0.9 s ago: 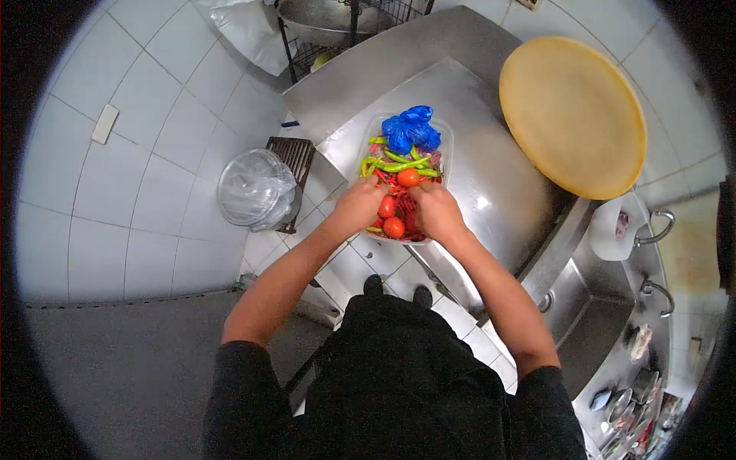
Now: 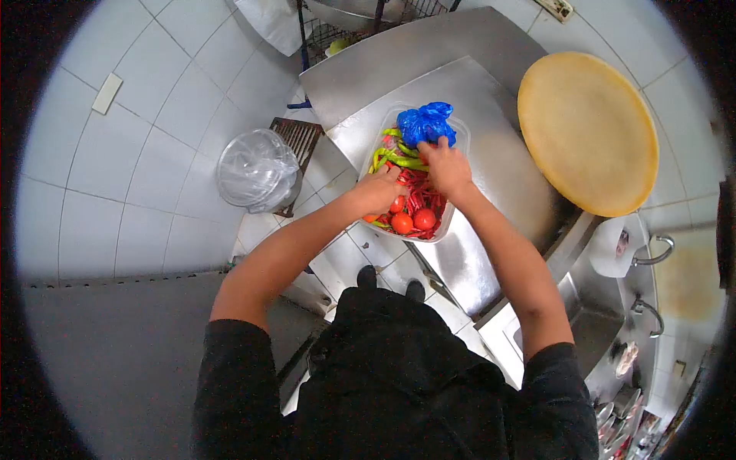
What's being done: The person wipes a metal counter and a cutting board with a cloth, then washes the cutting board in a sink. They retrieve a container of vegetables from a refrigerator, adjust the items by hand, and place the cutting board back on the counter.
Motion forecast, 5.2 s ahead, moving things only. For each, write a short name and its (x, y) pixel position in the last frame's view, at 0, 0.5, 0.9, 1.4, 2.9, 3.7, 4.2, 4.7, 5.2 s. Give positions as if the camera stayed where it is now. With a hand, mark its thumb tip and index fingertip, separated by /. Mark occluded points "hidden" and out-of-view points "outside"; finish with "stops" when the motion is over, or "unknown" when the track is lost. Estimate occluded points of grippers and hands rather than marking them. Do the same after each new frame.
clear plastic container of vegetables: (414, 175) (414, 175) (414, 175) (414, 175) (414, 175) (403, 147) (394, 121) (400, 116) (395, 120)
red tomato: (370, 216) (370, 216) (370, 216) (370, 216) (408, 123) (409, 69) stops
red tomato: (397, 204) (397, 205) (405, 154) (397, 84) stops
red tomato: hidden hidden hidden (423, 187) (402, 115) stops
red tomato: (401, 223) (401, 223) (401, 223) (401, 223) (454, 141) (445, 112) stops
left hand: (385, 202)/(405, 196) (386, 200)/(407, 198) (395, 159)/(418, 144) (379, 194)/(381, 184) (406, 134)/(405, 112) (340, 150)/(337, 148) (332, 128)/(323, 118) (391, 169)/(383, 161) (413, 203)/(406, 198)
right hand: (433, 166)/(423, 146) (435, 206)/(434, 198) (419, 216)/(421, 215) (419, 197)/(427, 183) (457, 155)/(470, 143) (418, 191)/(422, 194) (508, 177)/(506, 177) (651, 178)/(654, 186) (640, 162)/(642, 183)

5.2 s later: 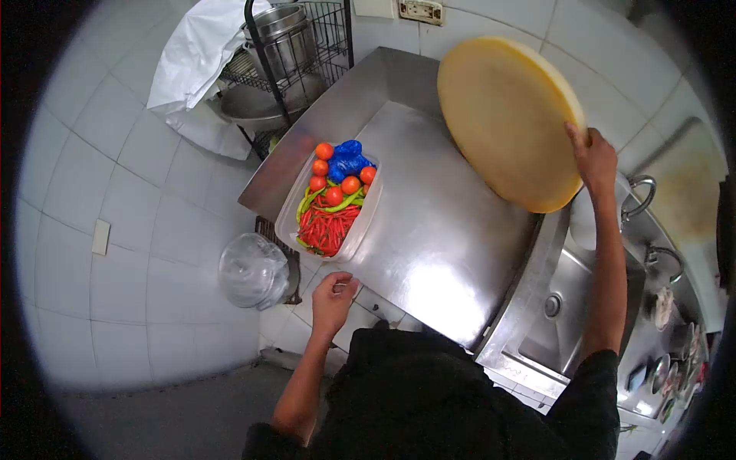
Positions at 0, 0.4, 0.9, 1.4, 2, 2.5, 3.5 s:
round yellow cutting board: (511, 123) (502, 151) (464, 232) (441, 243) (436, 258) (431, 256) (423, 256)
left hand: (354, 283)/(349, 279) (300, 268)/(299, 268) (309, 244)/(317, 243) (305, 247)/(315, 241) (297, 243)/(307, 241) (298, 238)/(306, 239) (298, 249)/(305, 256)
right hand: (568, 126)/(585, 143) (543, 164)/(570, 193) (503, 297)/(496, 306) (433, 313)/(429, 315) (416, 329)/(410, 324) (429, 337)/(422, 332) (383, 394)/(393, 404)

